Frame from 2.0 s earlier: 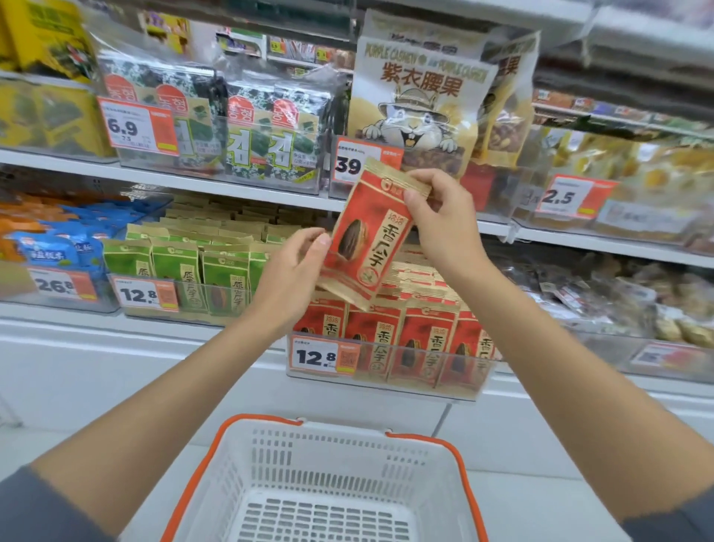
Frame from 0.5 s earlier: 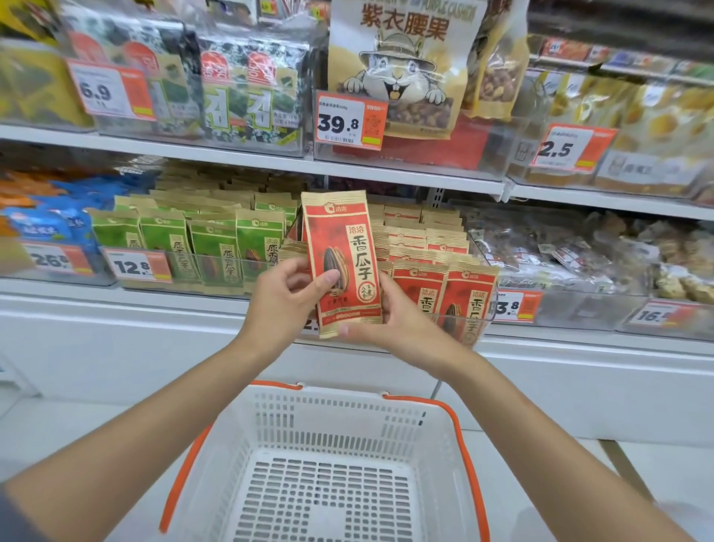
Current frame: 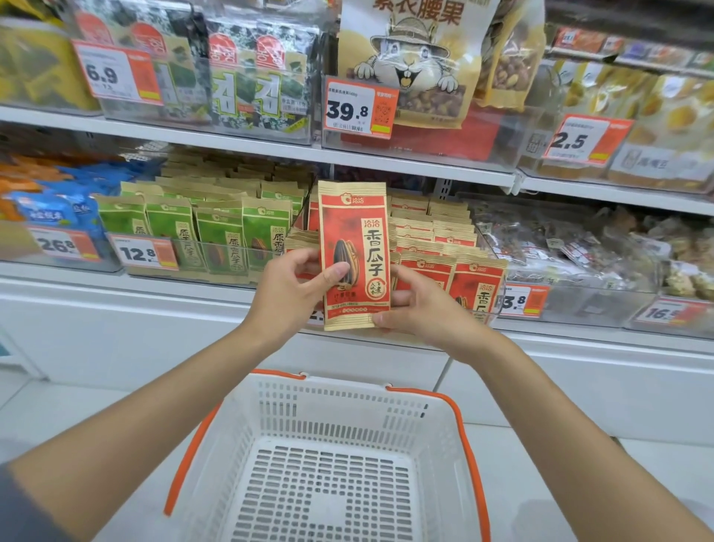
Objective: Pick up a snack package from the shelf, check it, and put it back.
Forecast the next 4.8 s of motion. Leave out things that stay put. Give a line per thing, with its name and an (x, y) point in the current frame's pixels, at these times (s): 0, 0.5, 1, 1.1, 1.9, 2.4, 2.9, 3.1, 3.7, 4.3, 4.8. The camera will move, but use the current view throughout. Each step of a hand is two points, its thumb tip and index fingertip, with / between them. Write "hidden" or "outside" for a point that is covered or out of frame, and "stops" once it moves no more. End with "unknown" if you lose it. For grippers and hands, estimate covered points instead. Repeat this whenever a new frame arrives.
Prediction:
red and tan sunflower seed packet: (355, 255) (347, 243) (340, 245) (342, 246) (376, 292) (372, 294) (380, 291) (376, 279) (353, 251) (352, 259) (345, 261)
left hand: (342, 261)/(342, 256) (353, 257)/(335, 218) (354, 258)/(352, 237) (353, 261)/(354, 240) (369, 313)/(380, 276) (384, 312)/(389, 293) (362, 299)/(374, 277) (357, 287)/(370, 269) (337, 253)/(351, 242) (363, 279)/(370, 272) (352, 285)/(366, 282)
right hand: (374, 325)/(367, 274) (369, 312)/(356, 260) (361, 297)/(351, 246) (363, 294)/(352, 248) (386, 254)/(383, 249) (378, 253)/(395, 243) (421, 246)/(415, 269) (424, 246)/(404, 255) (368, 306)/(368, 264) (346, 335)/(338, 271) (366, 330)/(352, 264)

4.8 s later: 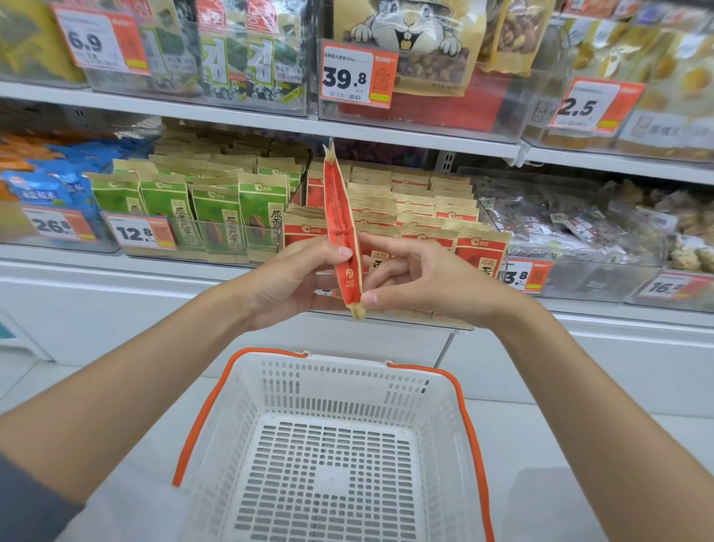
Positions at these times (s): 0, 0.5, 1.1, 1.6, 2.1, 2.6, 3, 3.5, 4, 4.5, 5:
red and tan sunflower seed packet: (343, 231) (366, 277) (367, 160) (317, 168) (317, 202) (320, 208) hidden hidden hidden hidden hidden
red and tan sunflower seed packet: (316, 190) (316, 190) hidden hidden hidden (312, 193) (316, 144) (371, 244) (391, 295) (381, 267) (358, 240)
left hand: (351, 258)/(365, 257) (364, 301)/(392, 285) (299, 193)/(316, 179) (295, 198)/(306, 199) (299, 198)/(313, 205) (299, 198)/(311, 212) (290, 163)/(305, 179) (348, 246)/(358, 252) (367, 311)/(381, 292) (357, 278)/(366, 269) (341, 244)/(348, 245)
right hand: (365, 303)/(351, 238) (376, 230)/(390, 184) (404, 136)/(409, 128) (339, 153)/(337, 146) (331, 195)/(337, 208) (331, 198)/(333, 196) (346, 117)/(342, 115) (405, 194)/(398, 185) (411, 237)/(413, 241) (419, 245)/(418, 222) (357, 306)/(367, 274)

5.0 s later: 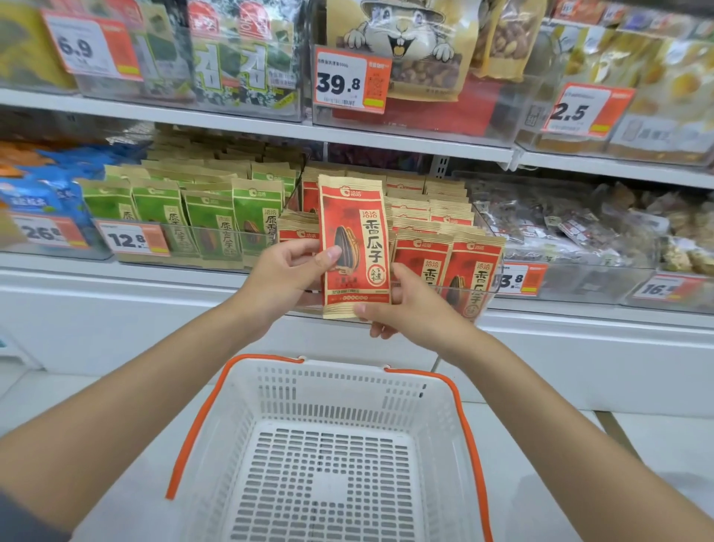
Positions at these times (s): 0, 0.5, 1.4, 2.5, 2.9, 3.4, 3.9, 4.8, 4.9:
red and tan sunflower seed packet: (355, 246) (353, 243) (343, 247) (375, 306) (378, 301) (357, 256) (354, 247) (338, 247) (339, 247)
left hand: (337, 250)/(344, 250) (344, 253)/(350, 234) (356, 275)/(369, 257) (372, 316)/(383, 308) (364, 300)/(379, 289) (340, 254)/(354, 247) (331, 241)/(341, 242) (342, 255)/(357, 257) (344, 258)/(358, 261)
right hand: (354, 312)/(364, 280) (375, 318)/(366, 281) (357, 317)/(355, 259) (377, 254)/(397, 238) (417, 247)/(408, 252) (364, 277)/(396, 236) (375, 311)/(363, 281) (353, 319)/(343, 263) (358, 318)/(347, 265)

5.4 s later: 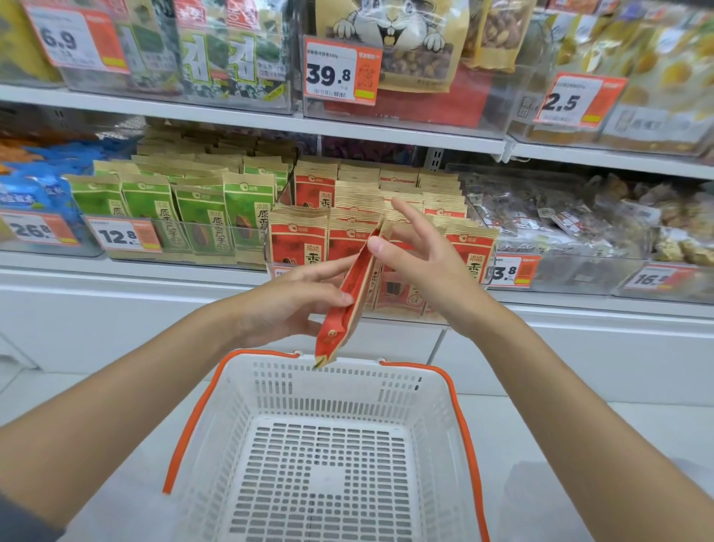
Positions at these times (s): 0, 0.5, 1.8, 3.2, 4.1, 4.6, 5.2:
red and tan sunflower seed packet: (350, 293) (351, 296) (322, 113) (304, 211) (302, 204) hidden hidden
red and tan sunflower seed packet: (315, 187) (315, 187) (315, 187) (315, 187) (315, 187) (313, 186) (311, 165)
left hand: (353, 303)/(380, 262) (364, 298)/(383, 286) (305, 229)/(292, 193) (304, 235)/(288, 191) (304, 233)/(290, 193) (313, 228)/(294, 185) (310, 224)/(289, 184)
right hand: (371, 241)/(388, 194) (367, 239)/(375, 221) (343, 94)/(341, 89) (295, 209)/(301, 205) (308, 195)/(317, 180) (323, 181)/(323, 166) (332, 134)/(335, 146)

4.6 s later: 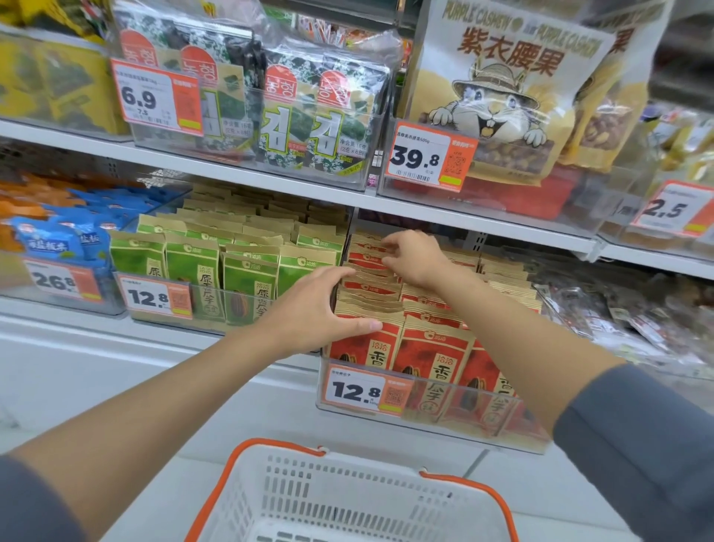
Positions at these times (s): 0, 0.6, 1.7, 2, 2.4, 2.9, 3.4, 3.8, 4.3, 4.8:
red and tan sunflower seed packet: (371, 263) (385, 246) (487, 455) (491, 451) (476, 387) (470, 393) (488, 388) (478, 391) (479, 394) (532, 500)
left hand: (384, 323)/(359, 265) (383, 320)/(356, 265) (432, 413)/(441, 407) (426, 401)/(436, 396) (412, 350)/(417, 357) (409, 351)/(415, 359) (408, 337)/(424, 350) (475, 391)/(423, 333) (463, 406)/(440, 354) (466, 492)/(478, 402)
right hand: (382, 258)/(382, 241) (409, 215)/(407, 227) (469, 346)/(482, 376) (498, 353)/(500, 345) (456, 406)/(469, 330) (454, 444)/(450, 356) (486, 436)/(463, 361) (457, 435)/(465, 363) (457, 444)/(449, 357) (499, 383)/(482, 314)

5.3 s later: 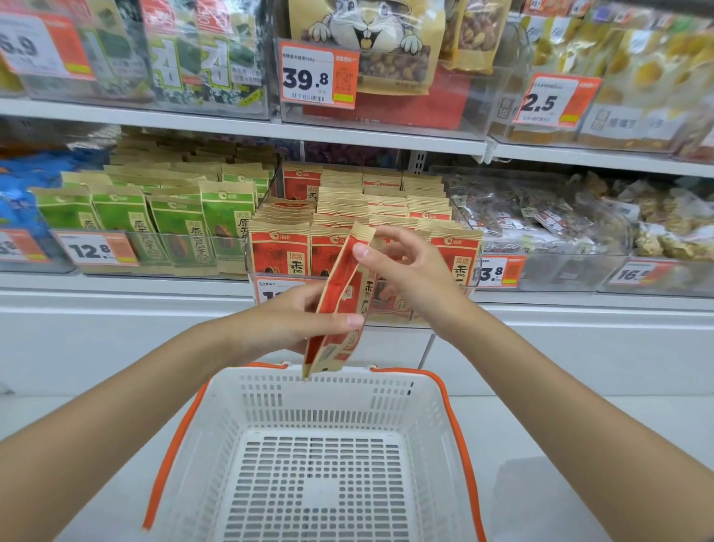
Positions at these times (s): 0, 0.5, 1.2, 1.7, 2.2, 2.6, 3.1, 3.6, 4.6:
red and tan sunflower seed packet: (340, 302) (348, 294) (324, 242) (324, 237) (325, 242) (330, 277) (345, 295) (340, 272) (330, 119)
left hand: (368, 323)/(367, 306) (346, 299)/(356, 286) (313, 247)/(321, 236) (313, 241)/(317, 218) (336, 280)/(331, 231) (335, 321)/(351, 259) (336, 343)/(365, 288) (344, 295)/(348, 277) (236, 183)/(274, 185)
right hand: (355, 248)/(365, 228) (397, 237)/(391, 239) (340, 313)/(340, 272) (358, 293)/(335, 260) (342, 309)/(331, 255) (349, 254)/(362, 210) (352, 251)/(355, 208) (344, 238)/(363, 206) (348, 106)/(360, 96)

